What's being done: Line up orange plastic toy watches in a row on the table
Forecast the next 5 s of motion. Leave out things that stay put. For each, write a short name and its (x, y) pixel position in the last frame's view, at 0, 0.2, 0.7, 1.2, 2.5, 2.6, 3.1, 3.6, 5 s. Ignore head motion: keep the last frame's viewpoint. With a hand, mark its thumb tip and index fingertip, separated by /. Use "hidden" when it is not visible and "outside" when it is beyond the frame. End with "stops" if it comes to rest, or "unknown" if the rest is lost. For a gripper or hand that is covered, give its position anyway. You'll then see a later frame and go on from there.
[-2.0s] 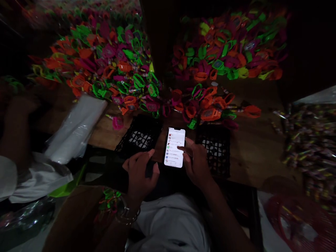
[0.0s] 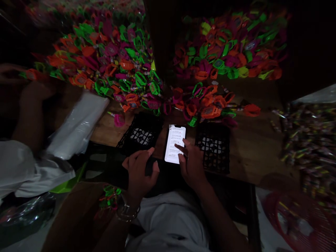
pink toy watch: (230, 122) (230, 122) (230, 122) hidden (277, 153) (263, 147) (238, 134) (246, 128) (243, 129)
orange toy watch: (211, 111) (211, 111) (211, 111) (211, 111) (211, 111) (211, 111) (223, 119) (226, 117) (221, 121)
left hand: (154, 161)/(155, 150) (154, 161)/(155, 150) (152, 147)/(153, 136) (194, 118)/(196, 112) (163, 145)/(177, 131) (173, 138)/(186, 122) (226, 121)/(232, 115) (226, 120)/(230, 115) (221, 132)/(224, 107)
right hand: (180, 154)/(180, 140) (180, 153)/(180, 139) (207, 152)/(213, 139) (221, 121)/(217, 119) (239, 143)/(237, 143) (232, 140)/(230, 140) (216, 132)/(216, 132) (219, 132)/(219, 131) unknown

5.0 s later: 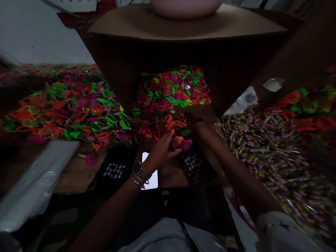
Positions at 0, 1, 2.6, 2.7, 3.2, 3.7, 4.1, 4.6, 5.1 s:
orange toy watch: hidden (200, 153) (182, 151) (182, 151) (181, 151) stops
green toy watch: hidden hidden hidden hidden (199, 162) (196, 159) (194, 156) (187, 155) (187, 154)
left hand: (179, 149)/(175, 130) (168, 140)/(169, 131) (180, 158)/(182, 148) (181, 158)/(183, 148) (181, 158)/(182, 148) (177, 157)/(178, 148) (178, 156)/(178, 147) (178, 155)/(178, 146) (174, 156)/(177, 146)

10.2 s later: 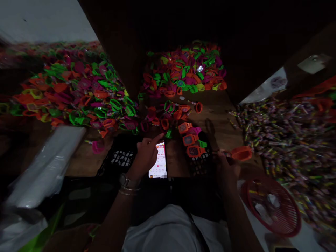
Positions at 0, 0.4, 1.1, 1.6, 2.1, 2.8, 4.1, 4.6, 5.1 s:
orange toy watch: (242, 153) (238, 152) (235, 158) (229, 156) (228, 154) (233, 157) (204, 162) (203, 159) (203, 148)
left hand: (155, 147)/(162, 135) (149, 149)/(156, 135) (142, 172)/(149, 156) (142, 172)/(151, 156) (144, 177)/(154, 160) (171, 158)/(180, 143) (166, 163)/(172, 154) (142, 170)/(149, 156) (146, 177)/(153, 164)
right hand: (217, 152)/(218, 154) (216, 152)/(216, 154) (212, 154)/(214, 155) (211, 154)/(211, 154) (210, 157)/(209, 157) (202, 156)/(202, 157) (192, 158)/(194, 153) (201, 154)/(200, 147) (186, 98)/(189, 98)

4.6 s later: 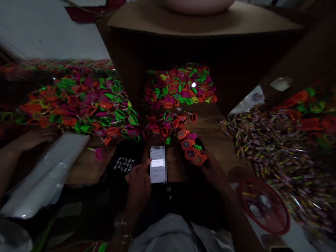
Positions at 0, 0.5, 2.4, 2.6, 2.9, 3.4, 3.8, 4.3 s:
orange toy watch: (198, 160) (201, 149) stops
green toy watch: hidden hidden hidden hidden hidden (250, 160) (209, 162) (208, 160)
left hand: (143, 174)/(150, 161) (148, 180)/(154, 168) (147, 167)/(150, 161) (136, 171)/(138, 165) (136, 175)/(139, 169) (153, 167)/(157, 161) (137, 166)/(139, 161) (148, 170)/(155, 160)
right hand: (198, 158)/(196, 152) (183, 109)/(185, 109) (207, 135)/(204, 133) (177, 125)/(173, 126) unknown

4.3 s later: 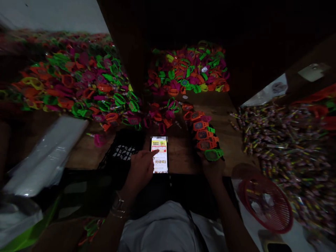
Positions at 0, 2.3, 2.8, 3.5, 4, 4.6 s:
green toy watch: (213, 155) hidden (210, 162) (211, 156) (205, 147) (209, 149)
left hand: (149, 160)/(157, 151) (206, 155)/(215, 146) (203, 148)/(215, 141) (201, 146)/(211, 141) (201, 147)/(211, 140) (128, 161)/(133, 154)

